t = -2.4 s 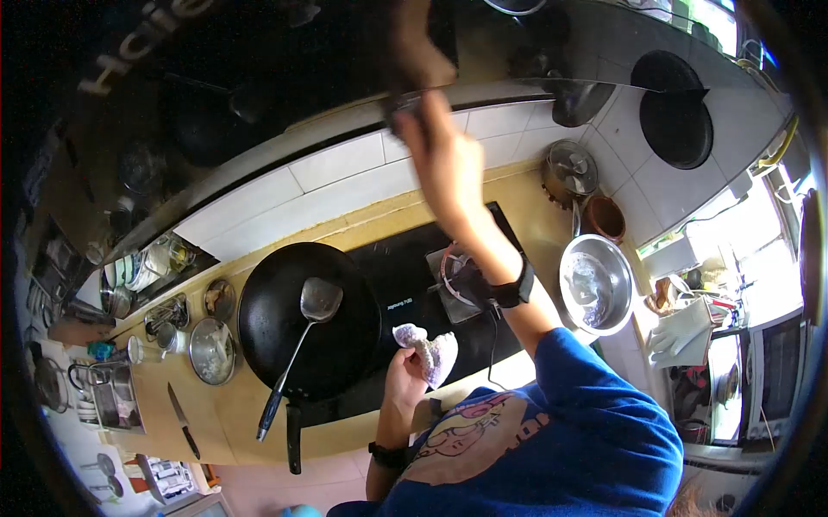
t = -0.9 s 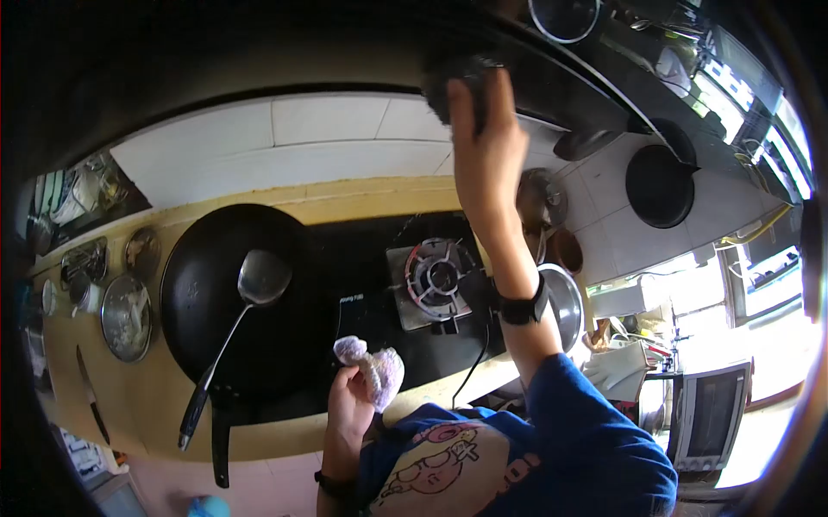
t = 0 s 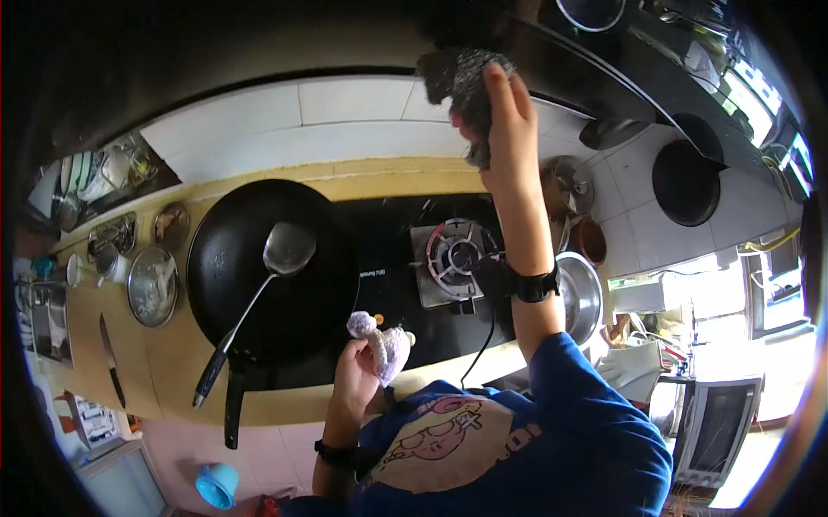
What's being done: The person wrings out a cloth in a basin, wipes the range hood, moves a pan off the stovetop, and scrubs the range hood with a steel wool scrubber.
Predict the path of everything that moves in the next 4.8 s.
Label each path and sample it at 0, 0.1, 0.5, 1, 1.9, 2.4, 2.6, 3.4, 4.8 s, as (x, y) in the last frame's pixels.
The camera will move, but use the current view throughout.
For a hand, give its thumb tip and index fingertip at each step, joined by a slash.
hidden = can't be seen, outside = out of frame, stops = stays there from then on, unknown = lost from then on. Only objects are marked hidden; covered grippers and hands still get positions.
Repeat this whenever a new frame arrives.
steel wool scrubber: (468, 93) (460, 93) (519, 92) (529, 136) (500, 94) (535, 100) (605, 117) (529, 177) hidden
white and purple cloth: (384, 346) (387, 346) (404, 348) (422, 354) (396, 343) (379, 349) (371, 350) (388, 353) (553, 309)
left hand: (365, 339)/(373, 329) (370, 337)/(379, 327) (388, 338)/(397, 333) (383, 342)/(399, 334) (387, 342)/(396, 331) (379, 359)/(387, 344) (369, 360)/(380, 345) (395, 368)/(409, 354) (277, 465)/(265, 462)
right hand: (491, 69)/(473, 78) (485, 70)/(468, 81) (556, 69)/(525, 70) (534, 90)/(508, 83) (529, 81)/(505, 82) (562, 85)/(538, 86) (635, 98)/(609, 95) (542, 168)/(524, 172) (496, 356)/(486, 355)

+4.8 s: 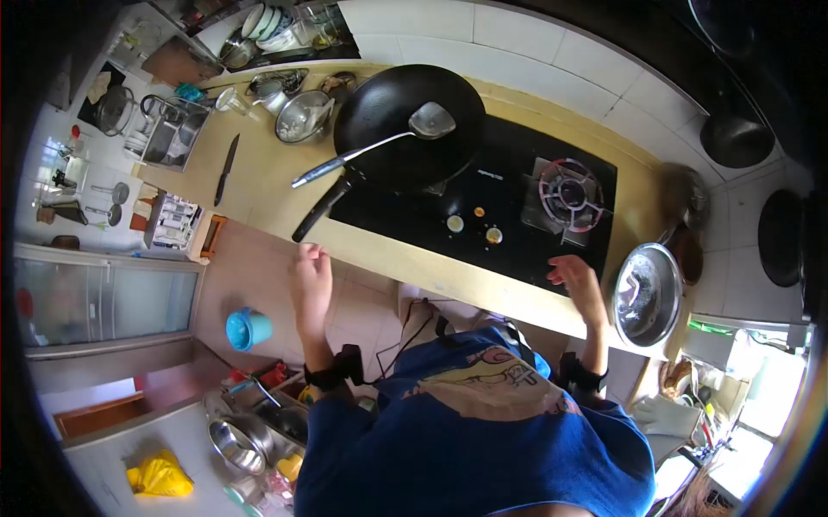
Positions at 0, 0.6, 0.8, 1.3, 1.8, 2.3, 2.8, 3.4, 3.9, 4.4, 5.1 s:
black wok: (409, 131) (410, 129) (409, 131) (391, 130) (366, 128) (288, 161) (223, 205) (172, 228) (156, 193) (170, 161) (179, 149)
metal spatula: (378, 145) (379, 148) (378, 152) (364, 152) (342, 160) (283, 200) (224, 238) (174, 255) (155, 210) (166, 177) (172, 166)
left hand: (325, 252)/(317, 247) (325, 221)/(321, 224) (331, 224)/(328, 221) (327, 232)/(323, 220) (324, 262)/(316, 248) (300, 301)/(288, 297) (246, 311)/(237, 310) (189, 311)/(188, 310) (167, 248)/(167, 251) (167, 215)/(169, 220) (167, 205)/(169, 203)
right hand: (562, 266)/(554, 263) (317, 201)/(319, 202) (316, 198)/(314, 201) (317, 196)/(315, 208) (307, 223)/(305, 237) (269, 272)/(279, 285) (220, 297)/(227, 302) (173, 302)/(178, 304) (155, 245)/(157, 248) (163, 212)/(165, 214) (163, 196)/(164, 201)

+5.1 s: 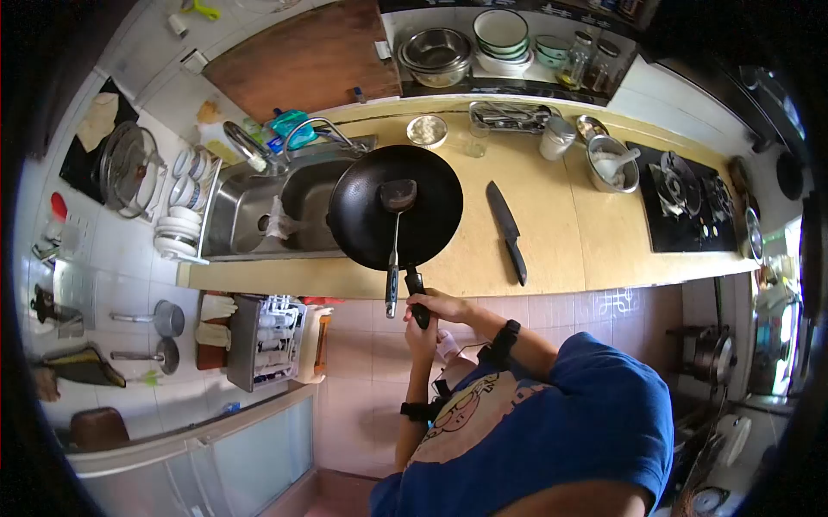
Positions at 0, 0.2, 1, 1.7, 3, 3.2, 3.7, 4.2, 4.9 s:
steel wool scrubber: hidden hidden hidden hidden (759, 223) (770, 219) (780, 215) (766, 227) (753, 232)
black wok: (395, 208) (397, 208) (426, 197) stops
left hand: (435, 312)/(425, 309) (435, 315)/(431, 312) (525, 375)/(522, 360) (712, 239)/(710, 230) (744, 230)/(741, 224) (745, 222)/(741, 216) (735, 215)/(732, 209) (754, 215)/(753, 212) (731, 217)/(729, 213)
right hand: (411, 299)/(408, 309) (424, 302)/(425, 306) (636, 316)/(625, 315) (748, 291)/(744, 293) (757, 224)/(762, 222) (768, 220)/(773, 218) (778, 215)/(782, 217) (764, 228)/(768, 228) (752, 232)/(754, 232)

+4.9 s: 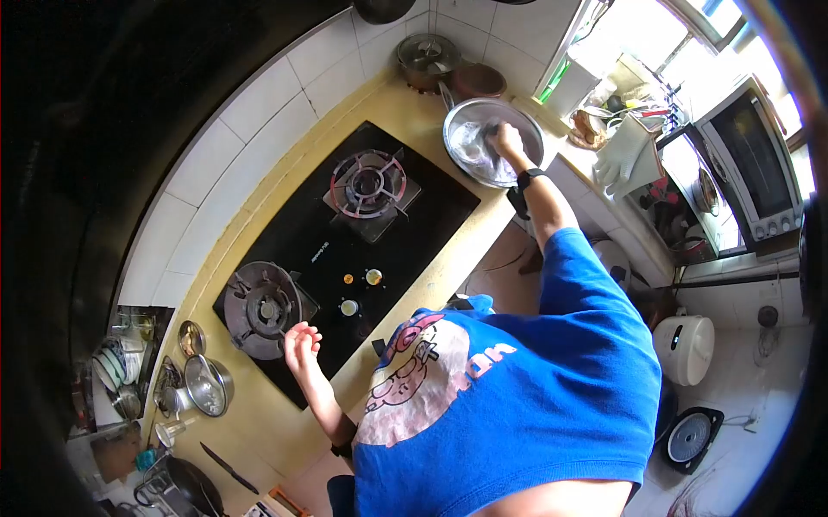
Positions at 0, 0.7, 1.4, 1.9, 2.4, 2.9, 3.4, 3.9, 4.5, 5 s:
steel wool scrubber: (492, 134) (463, 127) (316, 203) (205, 81) (107, 221) (201, 76) (171, 111) (120, 190) (223, 56) (130, 166)
left hand: (306, 334)/(302, 324) (295, 316)/(294, 305) (305, 192)/(316, 184) (183, 89)/(202, 72) (95, 230)/(114, 200) (184, 84)/(197, 63) (151, 126)/(168, 103) (107, 203)/(118, 175) (195, 66)/(213, 50) (107, 186)/(132, 160)
right hand: (489, 139)/(495, 130) (457, 130)/(481, 111) (338, 194)/(345, 158) (459, 190)/(449, 181) (465, 178)/(458, 170) (473, 180)/(465, 173) (473, 182)/(465, 176) (453, 188)/(444, 182) (490, 186)/(482, 181) (470, 189)/(463, 182)

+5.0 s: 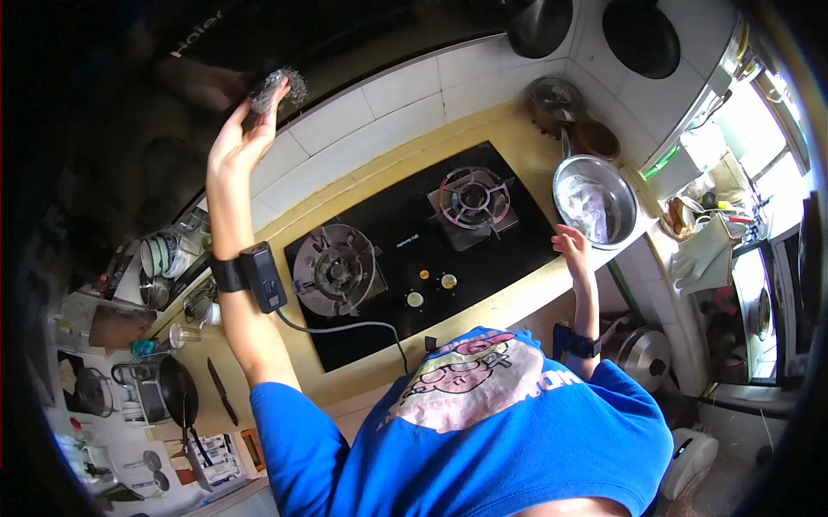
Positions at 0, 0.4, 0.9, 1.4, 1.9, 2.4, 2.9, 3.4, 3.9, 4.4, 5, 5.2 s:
steel wool scrubber: (278, 90) (319, 69) (394, 32) (228, 129) (401, 35) (320, 72) (206, 153) (325, 67) (175, 185) (257, 111) (208, 155) (175, 190)
left hand: (250, 97)/(281, 87) (293, 69)/(321, 59) (366, 34)/(379, 26) (211, 139)/(233, 120) (378, 39)/(400, 34) (306, 75)/(329, 65) (197, 156)/(216, 144) (303, 63)/(337, 59) (165, 193)/(179, 173) (244, 115)/(268, 97) (193, 162)/(218, 140) (165, 199)/(183, 174)
right hand: (563, 235)/(559, 227) (566, 236)/(561, 228) (596, 255)/(592, 247) (547, 234)/(541, 227) (562, 236)/(555, 229) (574, 241)/(569, 235) (558, 231)/(553, 226) (556, 228)/(552, 223) (546, 230)/(541, 223) (535, 237)/(531, 231) (563, 260)/(560, 254) (538, 250)/(535, 242)

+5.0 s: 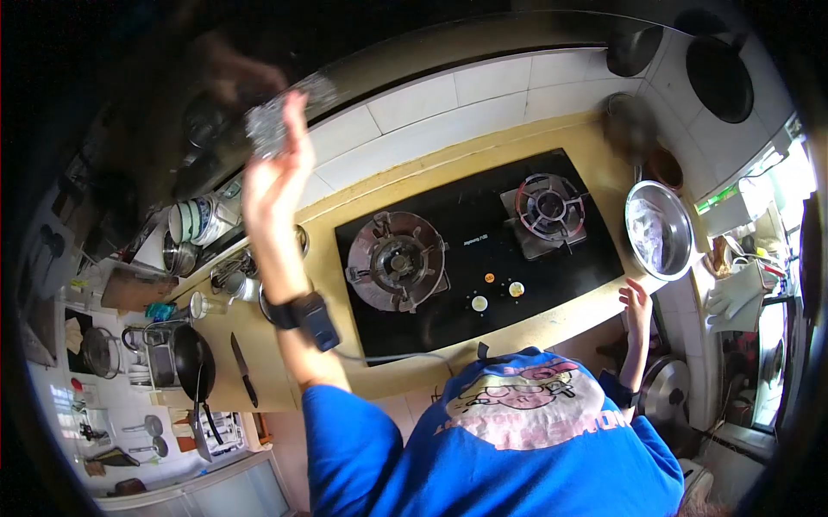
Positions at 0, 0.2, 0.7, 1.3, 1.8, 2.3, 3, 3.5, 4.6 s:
steel wool scrubber: (285, 115) (230, 153) (291, 119) (354, 95) (356, 89) (372, 87) (421, 81) (291, 121) (359, 88)
left hand: (263, 121)/(298, 99) (216, 164)/(243, 135) (265, 126)/(288, 102) (341, 84)/(326, 97) (344, 80)/(331, 85) (360, 80)/(355, 99) (411, 74)/(402, 87) (277, 118)/(280, 116) (368, 92)/(352, 84)
right hand: (630, 287)/(627, 280) (612, 274)/(609, 265) (602, 272)/(600, 264) (619, 277)/(617, 270) (607, 274)/(602, 267) (627, 298)/(626, 291) (589, 303)/(612, 297) (587, 313)/(610, 301) (579, 301)/(610, 295)

